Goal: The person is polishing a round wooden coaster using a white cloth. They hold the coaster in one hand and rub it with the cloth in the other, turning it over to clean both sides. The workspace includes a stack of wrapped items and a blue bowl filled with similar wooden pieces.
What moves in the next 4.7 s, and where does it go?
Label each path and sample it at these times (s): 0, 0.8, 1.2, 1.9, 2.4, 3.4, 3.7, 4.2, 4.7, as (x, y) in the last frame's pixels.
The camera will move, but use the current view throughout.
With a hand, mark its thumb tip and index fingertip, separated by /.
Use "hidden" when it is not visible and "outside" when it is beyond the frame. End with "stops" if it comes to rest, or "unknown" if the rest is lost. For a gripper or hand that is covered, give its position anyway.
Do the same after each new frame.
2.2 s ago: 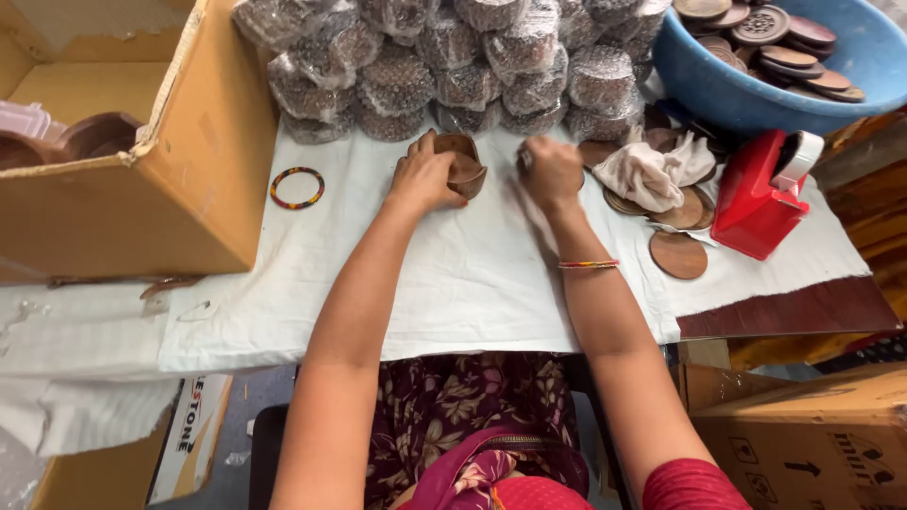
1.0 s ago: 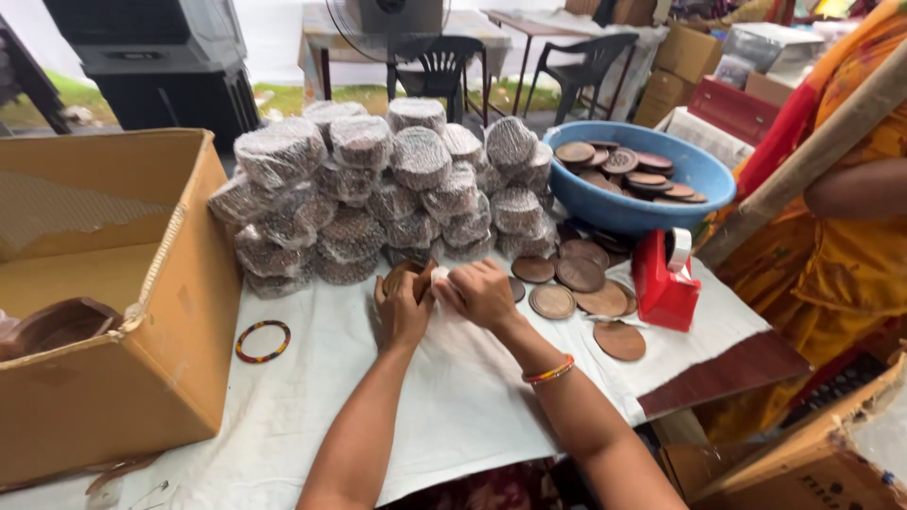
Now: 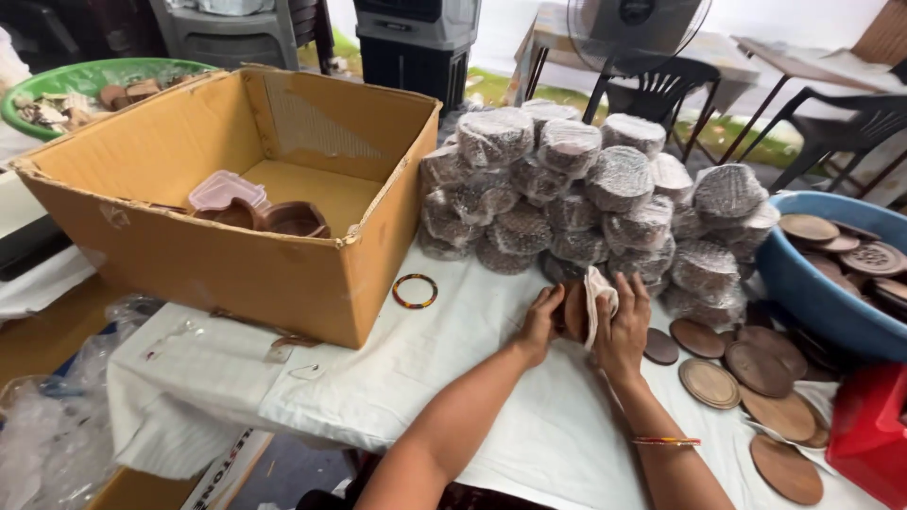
round wooden coaster holder: (572, 310) (577, 308) (579, 306) (562, 311) (516, 315) (558, 317) (566, 292) (557, 295) (567, 286)
white polishing cloth: (598, 300) (565, 298) (606, 293) (588, 307) (553, 317) (585, 301) (599, 281) (580, 274) (592, 271)
left hand: (559, 286)/(571, 287) (558, 285)/(579, 283) (554, 277)/(568, 279) (539, 283)/(555, 285) (497, 284)/(515, 288) (551, 289)/(572, 284) (543, 271)/(567, 269) (543, 270)/(567, 269) (551, 267)/(569, 265)
right hand: (600, 295)/(613, 276) (560, 304)/(577, 267) (611, 288)/(621, 258) (589, 302)/(587, 282) (548, 307)/(546, 288) (586, 306)/(599, 286) (583, 299)/(599, 272) (558, 309)/(564, 271) (576, 292)/(584, 266)

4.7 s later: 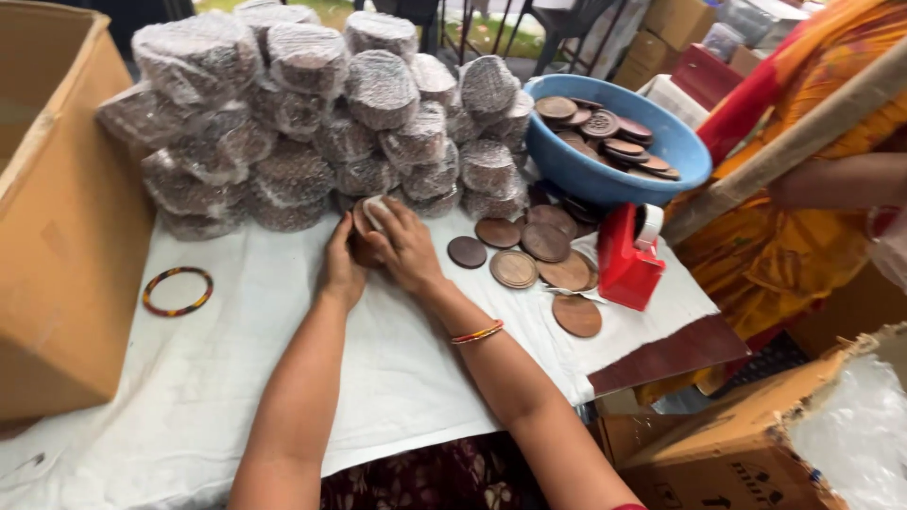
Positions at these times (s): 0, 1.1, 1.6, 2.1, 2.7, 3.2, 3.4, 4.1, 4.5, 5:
round wooden coaster holder: (367, 232) hidden (391, 233) (380, 230) (379, 236) (367, 233) stops
white polishing cloth: (374, 213) (360, 220) (364, 210) (360, 211) (352, 225) (365, 213) (374, 213) (396, 208) (375, 210) (380, 207)
left hand: (342, 217)/(364, 210) (347, 219)/(375, 206) (348, 217)/(371, 207) (319, 214)/(366, 205) (314, 224)/(365, 211) (325, 216)/(374, 200) (330, 220)/(367, 213) (312, 218)/(361, 206) stops
right hand: (370, 238)/(371, 208) (348, 265)/(345, 215) (343, 261)/(351, 208) (337, 264)/(343, 210) (332, 274)/(338, 222) (347, 255)/(355, 208) (356, 248)/(362, 206) (372, 238)/(385, 197) (357, 251)/(366, 205) (362, 243)/(372, 199)

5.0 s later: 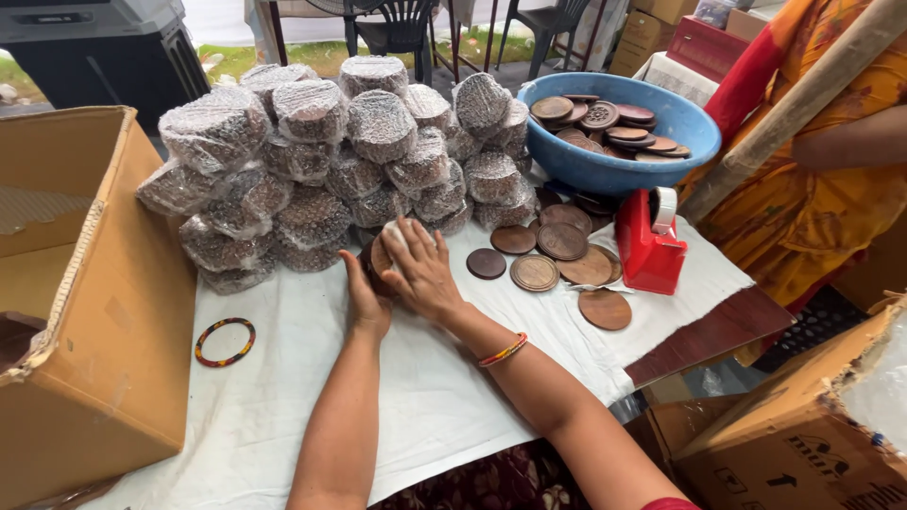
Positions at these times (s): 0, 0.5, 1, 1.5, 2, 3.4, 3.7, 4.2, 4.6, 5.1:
round wooden coaster holder: (387, 261) (389, 258) (390, 263) (390, 256) (406, 265) (376, 267) (380, 271) (386, 266) (393, 262) (391, 254)
white polishing cloth: (395, 235) (393, 238) (394, 237) (394, 237) (380, 259) (394, 242) (380, 257) (382, 255) stops
left hand: (337, 253)/(379, 236) (348, 249)/(379, 236) (366, 251)/(383, 239) (364, 256)/(382, 237) (331, 265)/(383, 243) (316, 269)/(371, 243) (325, 266)/(377, 247) stops
right hand: (383, 272)/(387, 228) (383, 274)/(385, 231) (378, 274)/(383, 230) (375, 281)/(384, 229) (355, 319)/(349, 264) (377, 286)/(386, 233) (369, 310)/(359, 263) (359, 321)/(349, 267) (359, 323)/(351, 265) (362, 315)/(361, 254)

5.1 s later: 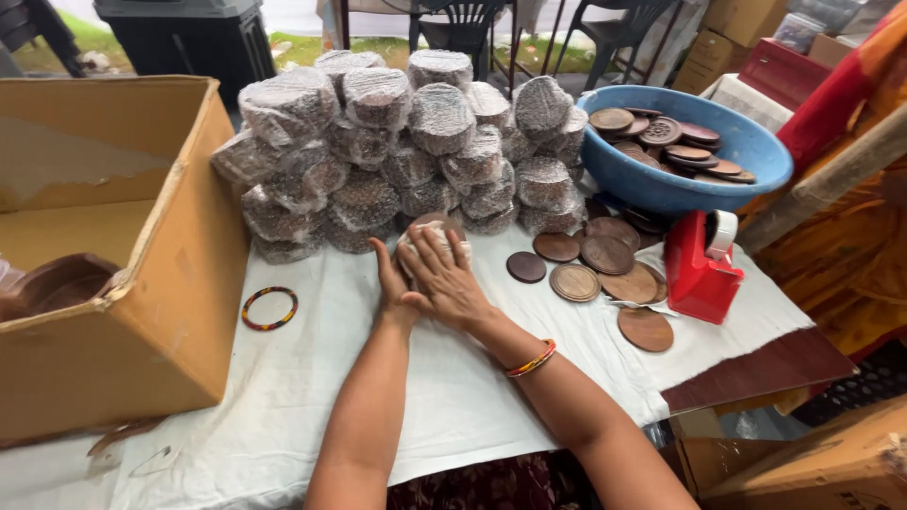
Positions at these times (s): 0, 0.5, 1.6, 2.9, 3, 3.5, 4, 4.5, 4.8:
round wooden coaster holder: (432, 242) (429, 243) (436, 252) (430, 259) (433, 259) (421, 249) (416, 245) (418, 255) (420, 253)
white polishing cloth: (431, 244) (429, 244) (446, 261) (441, 273) (430, 286) (428, 262) (423, 261) (427, 240) (447, 245)
left hand: (368, 242)/(420, 228) (363, 246)/(415, 228) (433, 238)/(417, 225) (399, 244)/(414, 232) (405, 242)/(415, 231) (393, 238)/(428, 232) (389, 241)/(421, 228) (390, 237)/(424, 228) (379, 238)/(424, 230)
right hand: (402, 296)/(405, 238) (408, 294)/(408, 239) (440, 286)/(443, 257) (439, 274)/(440, 262) (432, 286)/(431, 275) (425, 280)/(419, 259) (408, 285)/(424, 256) (413, 275)/(426, 237) (410, 293)/(419, 253)

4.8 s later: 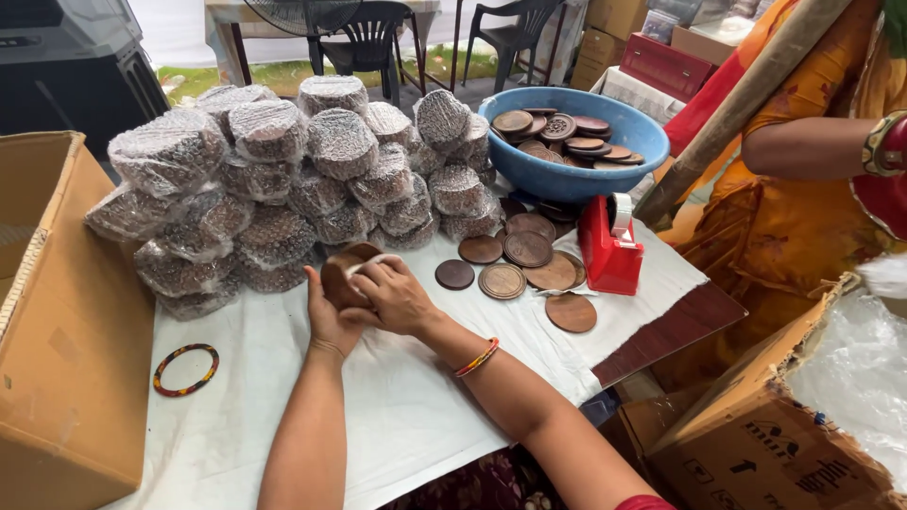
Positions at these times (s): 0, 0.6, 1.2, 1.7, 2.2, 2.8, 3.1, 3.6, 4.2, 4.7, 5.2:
white polishing cloth: (376, 265) (364, 268) (347, 262) (338, 269) (335, 273) (379, 270) (368, 271) (366, 270) (354, 269) (355, 273) (353, 254)
left hand: (303, 267)/(352, 252) (313, 269)/(348, 255) (333, 267)/(343, 248) (299, 267)/(337, 248) (294, 275)/(320, 251) (355, 270)/(373, 252) (344, 271)/(365, 252) (325, 264)/(352, 256) (324, 271)/(341, 251) (326, 273)/(338, 254) (324, 266)/(349, 253)
right hand: (342, 320)/(347, 277) (337, 315)/(344, 270) (367, 254)/(355, 266) (354, 294)/(348, 277) (366, 277)/(342, 268) (388, 288)/(386, 278) (376, 278)/(376, 263) (369, 307)/(361, 302) (395, 247)/(412, 211) (481, 217)/(509, 205) (351, 300)/(344, 279)

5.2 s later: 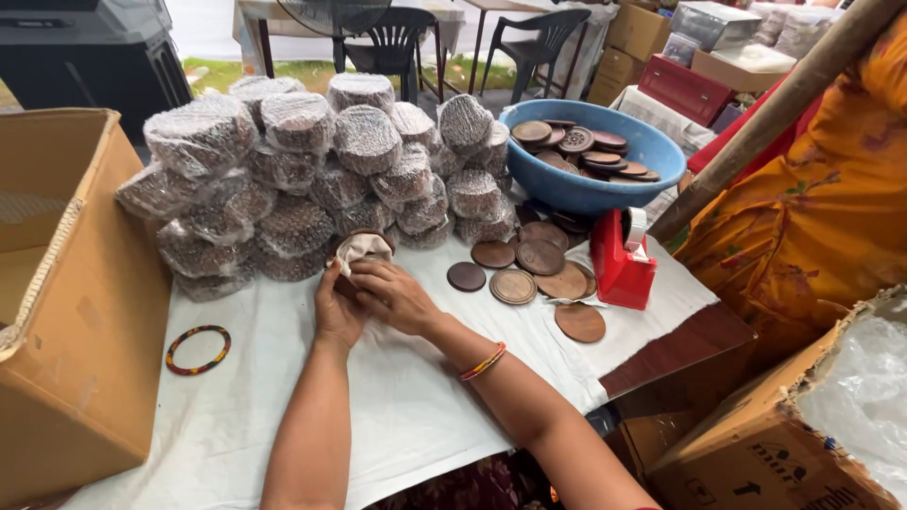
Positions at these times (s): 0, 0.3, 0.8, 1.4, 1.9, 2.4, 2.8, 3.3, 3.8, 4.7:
round wooden coaster holder: (361, 262) (359, 262) (361, 265) (366, 273) (363, 279) (357, 280) (368, 277) (359, 282) (366, 283) (357, 273)
white polishing cloth: (363, 254) (371, 257) (356, 271) (371, 268) (382, 267) (362, 292) (382, 279) (357, 285) (375, 278) (373, 260)
left hand: (334, 263)/(358, 252) (343, 269)/(360, 253) (328, 259)/(349, 240) (336, 268)/(364, 261) (336, 267)/(350, 244) (332, 267)/(361, 248) (360, 278)/(355, 246) (329, 266)/(361, 251) (343, 268)/(355, 249) (332, 266)/(336, 239)
right hand: (359, 298)/(352, 276) (350, 295)/(359, 255) (340, 288)/(350, 272) (345, 293)/(368, 284) (392, 255)/(387, 268) (375, 305)/(360, 295) (380, 276)/(387, 256) (373, 305)/(348, 301) (376, 290)/(371, 275) (371, 271)/(368, 254)

